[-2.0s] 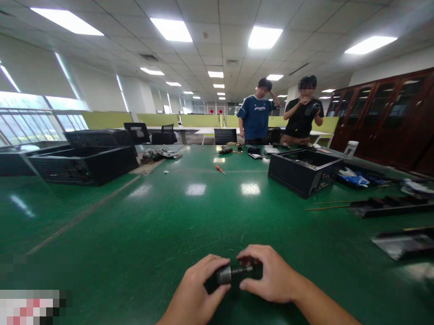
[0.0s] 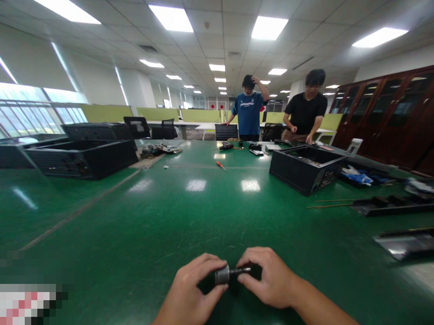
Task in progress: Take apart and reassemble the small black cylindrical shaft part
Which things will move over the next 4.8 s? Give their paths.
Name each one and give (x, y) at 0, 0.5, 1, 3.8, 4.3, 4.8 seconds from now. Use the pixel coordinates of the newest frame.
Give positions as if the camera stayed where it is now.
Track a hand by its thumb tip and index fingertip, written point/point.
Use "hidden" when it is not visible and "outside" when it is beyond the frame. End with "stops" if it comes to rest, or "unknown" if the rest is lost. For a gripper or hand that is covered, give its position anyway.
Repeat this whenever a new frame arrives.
black cylindrical shaft part with silver collar: (229, 274) (227, 272) (228, 269) hidden hidden (139, 256)
right hand: (242, 280)/(238, 275) (245, 273)/(242, 272) (254, 271)/(251, 268) (259, 231)/(256, 222) (259, 232)/(256, 223) (250, 266)/(245, 254)

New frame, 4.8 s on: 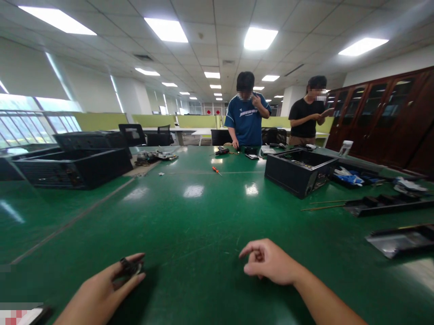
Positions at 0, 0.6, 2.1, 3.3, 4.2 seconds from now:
black cylindrical shaft part with silver collar: (132, 268) (225, 270) (225, 280) (221, 275) (223, 273)
left hand: (151, 270)/(154, 255) (217, 282)/(225, 262) (217, 291)/(223, 262) (214, 283)/(219, 263) (216, 279)/(223, 268)
right hand: (245, 273)/(241, 260) (235, 303)/(231, 265) (234, 288)/(231, 284) (240, 281)/(237, 278) (249, 277)/(243, 275)

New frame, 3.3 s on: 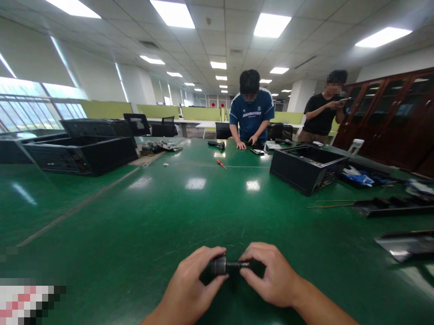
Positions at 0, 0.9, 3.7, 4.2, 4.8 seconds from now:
black cylindrical shaft part with silver collar: (227, 265) (229, 264) hidden hidden (195, 242)
right hand: (245, 272)/(242, 270) (254, 270)/(249, 267) (255, 277)/(240, 251) (255, 278)/(240, 252) (255, 271)/(242, 238)

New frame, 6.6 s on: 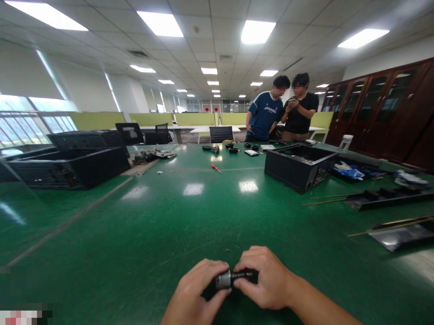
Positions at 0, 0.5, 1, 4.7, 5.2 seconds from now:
right hand: (237, 285)/(234, 279) (241, 282)/(239, 277) (245, 280)/(243, 276) (240, 269)/(233, 258) (240, 272)/(233, 259)

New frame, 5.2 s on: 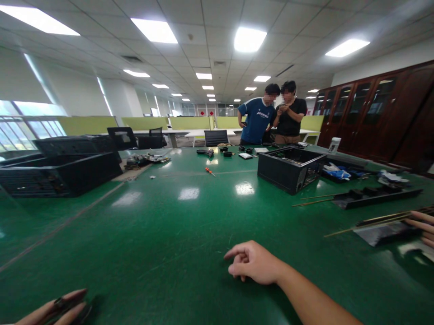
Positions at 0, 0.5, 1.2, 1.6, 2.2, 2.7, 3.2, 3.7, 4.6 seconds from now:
black cylindrical shaft part with silver collar: hidden (129, 270) (218, 266) (221, 271) (221, 271) (220, 270) (220, 269) (219, 265) (219, 263)
right hand: (230, 275)/(224, 262) (229, 275)/(223, 250) (231, 285)/(224, 259) (226, 279)/(223, 274) (229, 276)/(224, 273) (231, 276)/(227, 272) (232, 273)/(229, 271) (235, 268)/(232, 267) (237, 264)/(236, 264)

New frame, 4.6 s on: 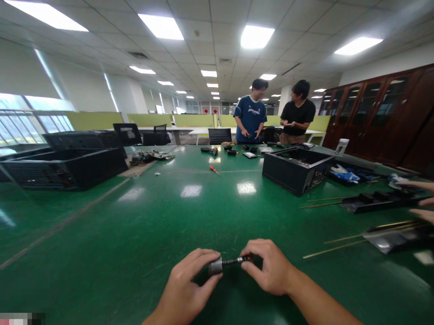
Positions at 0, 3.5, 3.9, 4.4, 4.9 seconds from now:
black cylindrical shaft part with silver collar: (225, 264) hidden (148, 273) (230, 264) (229, 264)
right hand: (244, 265)/(242, 265) (245, 257)/(256, 264) (246, 259)/(250, 264) (250, 273)/(237, 252) (239, 279)/(234, 261)

